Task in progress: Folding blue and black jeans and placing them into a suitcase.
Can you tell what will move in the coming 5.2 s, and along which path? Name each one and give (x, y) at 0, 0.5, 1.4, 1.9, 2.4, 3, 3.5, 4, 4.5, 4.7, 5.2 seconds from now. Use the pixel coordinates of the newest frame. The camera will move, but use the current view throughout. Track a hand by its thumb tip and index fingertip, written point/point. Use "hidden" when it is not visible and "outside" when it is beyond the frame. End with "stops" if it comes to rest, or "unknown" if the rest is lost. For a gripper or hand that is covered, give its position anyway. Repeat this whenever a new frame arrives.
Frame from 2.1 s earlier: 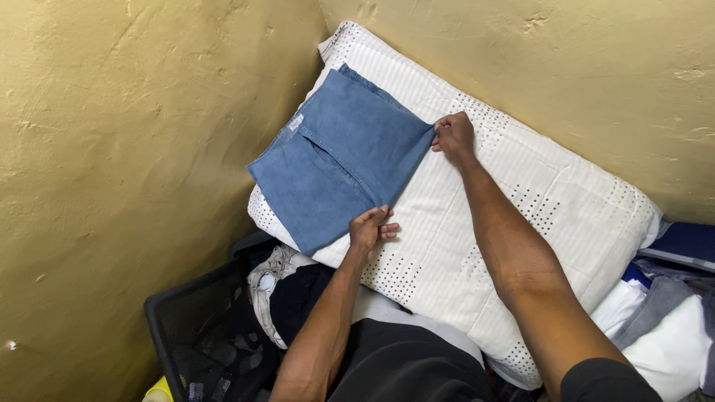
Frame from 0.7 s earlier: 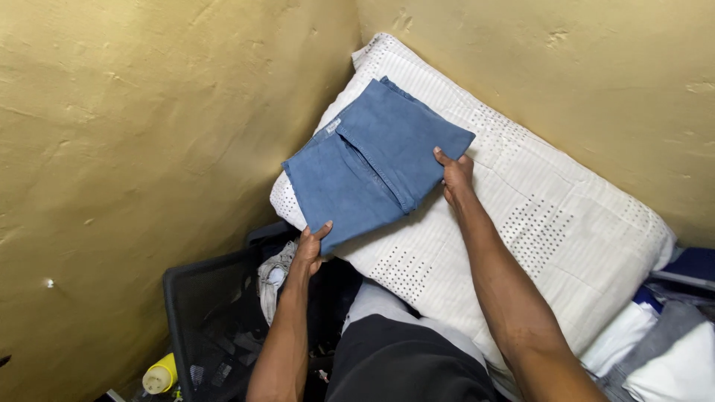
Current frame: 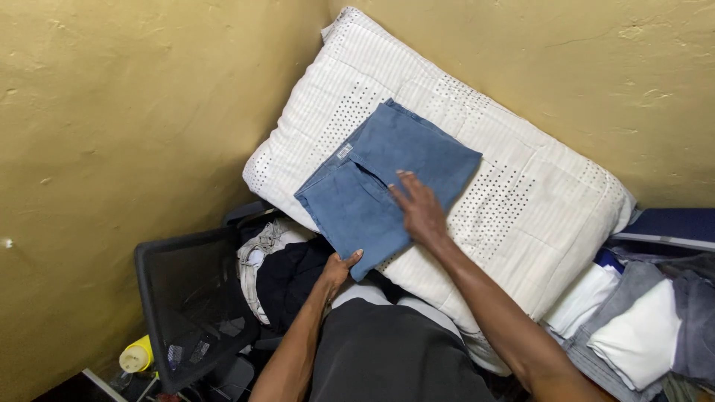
blue jeans: (385, 184) (381, 186) (381, 187) (385, 185) (380, 186) (381, 176) (412, 140) (414, 144) (408, 151) (412, 155) (418, 167)
left hand: (363, 251)/(357, 247) (358, 253)/(357, 253) (359, 255)/(357, 255) (361, 256)/(355, 255) (356, 251)/(354, 250) (327, 200)/(323, 200) (375, 124)/(380, 144) (386, 104)/(358, 82) (386, 111)/(360, 104) (381, 114)/(343, 103) (384, 137)/(378, 152)
right hand: (409, 193)/(399, 184) (405, 194)/(381, 176) (385, 193)/(378, 172) (393, 175)/(373, 158) (401, 191)/(374, 171) (376, 256)/(353, 229) (420, 192)/(424, 187) (453, 166)/(445, 170) (452, 156)/(473, 155) (455, 157)/(465, 151) (455, 183)/(467, 167)

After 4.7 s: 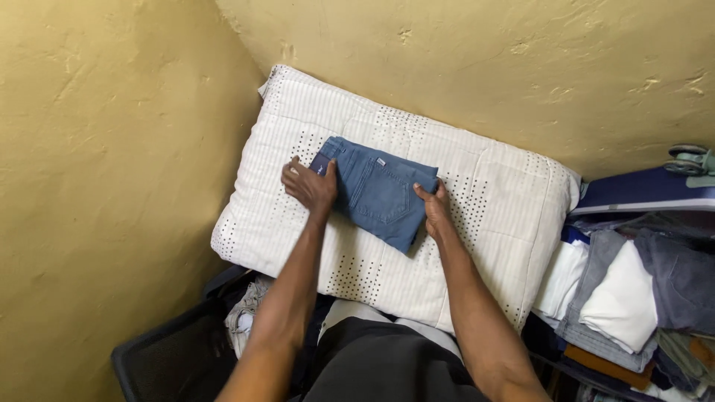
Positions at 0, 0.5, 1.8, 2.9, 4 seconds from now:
blue jeans: (374, 192) (378, 205) (391, 255) (408, 258) (427, 253)
left hand: (336, 162)/(300, 160) (338, 188)/(341, 198) (346, 261)/(360, 258) (444, 303)/(444, 314) (438, 250)/(435, 226)
right hand: (413, 186)/(422, 177) (416, 213)/(423, 196) (425, 290)/(430, 292) (463, 236)/(475, 250) (437, 255)/(439, 229)

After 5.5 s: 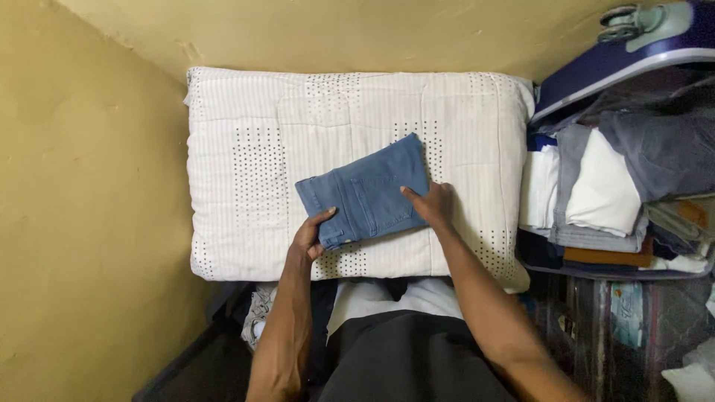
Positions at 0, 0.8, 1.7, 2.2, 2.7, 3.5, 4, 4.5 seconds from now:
blue jeans: (366, 194) (474, 224) outside (668, 152) (660, 142) stops
black jeans: (320, 318) (320, 318) (320, 318) (320, 318) (320, 318) (320, 318) (320, 318) (278, 339)
left hand: (333, 210)/(339, 208) (457, 255)/(458, 248) (536, 265)/(533, 265) (504, 266)/(500, 264) (492, 260)/(489, 258) (417, 294)/(419, 292) (371, 309)/(373, 306) (319, 323)/(321, 322)
right hand: (401, 194)/(427, 195) (592, 286)/(545, 248) outside outside/(697, 188) (617, 231)/(609, 244) (461, 268)/(468, 283) (386, 301)/(395, 311) (317, 323)/(330, 331)

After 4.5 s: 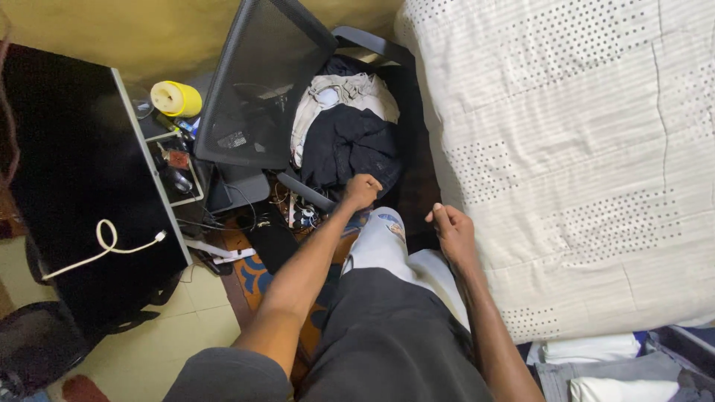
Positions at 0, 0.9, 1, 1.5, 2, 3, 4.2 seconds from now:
black jeans: (349, 148) (362, 154) (379, 153) (456, 164) (443, 189) (409, 184) (341, 158)
left hand: (378, 188)/(378, 189) (361, 161)/(361, 161) (362, 162)/(366, 160) (444, 208)/(462, 199) (390, 190)/(421, 180) (418, 184)/(449, 206) (307, 306)/(343, 289)
right hand: (437, 206)/(429, 222) (410, 176)/(405, 190) (407, 175)/(406, 188) (468, 232)/(485, 186) (490, 283)/(507, 266) (488, 269)/(499, 265) (456, 184)/(437, 166)

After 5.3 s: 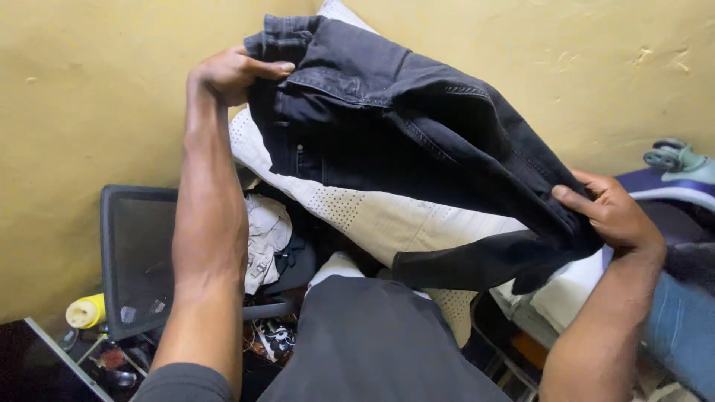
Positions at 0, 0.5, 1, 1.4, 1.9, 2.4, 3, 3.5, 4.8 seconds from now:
black jeans: (425, 134) (413, 102) (407, 107) (408, 116) (397, 147) (396, 155) (412, 151) (423, 158) (423, 163)
left hand: (279, 72)/(289, 66) (321, 68)/(329, 54) (314, 115)/(282, 112) (317, 114)/(315, 120) (279, 132)/(264, 133) (343, 193)/(340, 193) (374, 206)/(378, 213) (388, 232)/(398, 234) (435, 271)/(428, 268)
right hand: (555, 198)/(541, 181) (596, 108)/(582, 84) (460, 193)/(488, 168) (473, 244)/(493, 213) (526, 272)/(522, 268) (509, 243)/(514, 248) (553, 231)/(595, 217) (597, 234)/(605, 229) (503, 281)/(511, 255)

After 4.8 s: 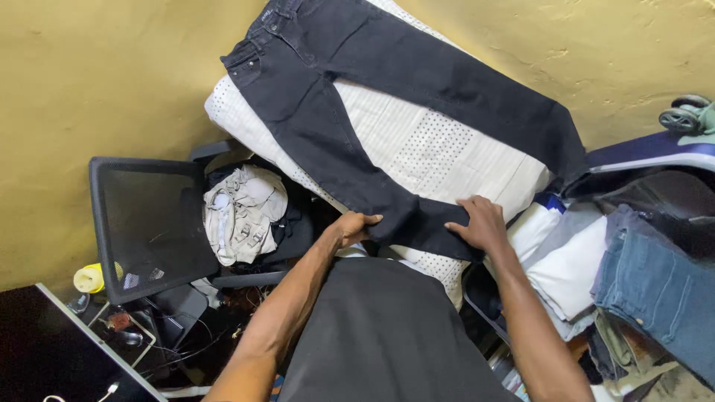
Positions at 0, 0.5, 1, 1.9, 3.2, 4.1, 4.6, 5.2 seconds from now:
black jeans: (369, 100) (353, 95) (356, 95) (373, 103) (363, 84) (354, 79) (353, 77) (364, 84)
left hand: (379, 216)/(378, 214) (364, 199)/(346, 214) (363, 135)/(368, 135) (434, 251)/(452, 223) (394, 217)/(390, 226) (389, 241)/(411, 193) (350, 156)/(354, 154) (347, 172)/(344, 159)
right hand: (446, 226)/(458, 200) (483, 278)/(492, 282) (483, 294)/(493, 285) (499, 279)/(499, 259) (450, 213)/(459, 214) (431, 183)/(426, 179) (391, 155)/(380, 144) (385, 164)/(394, 157)

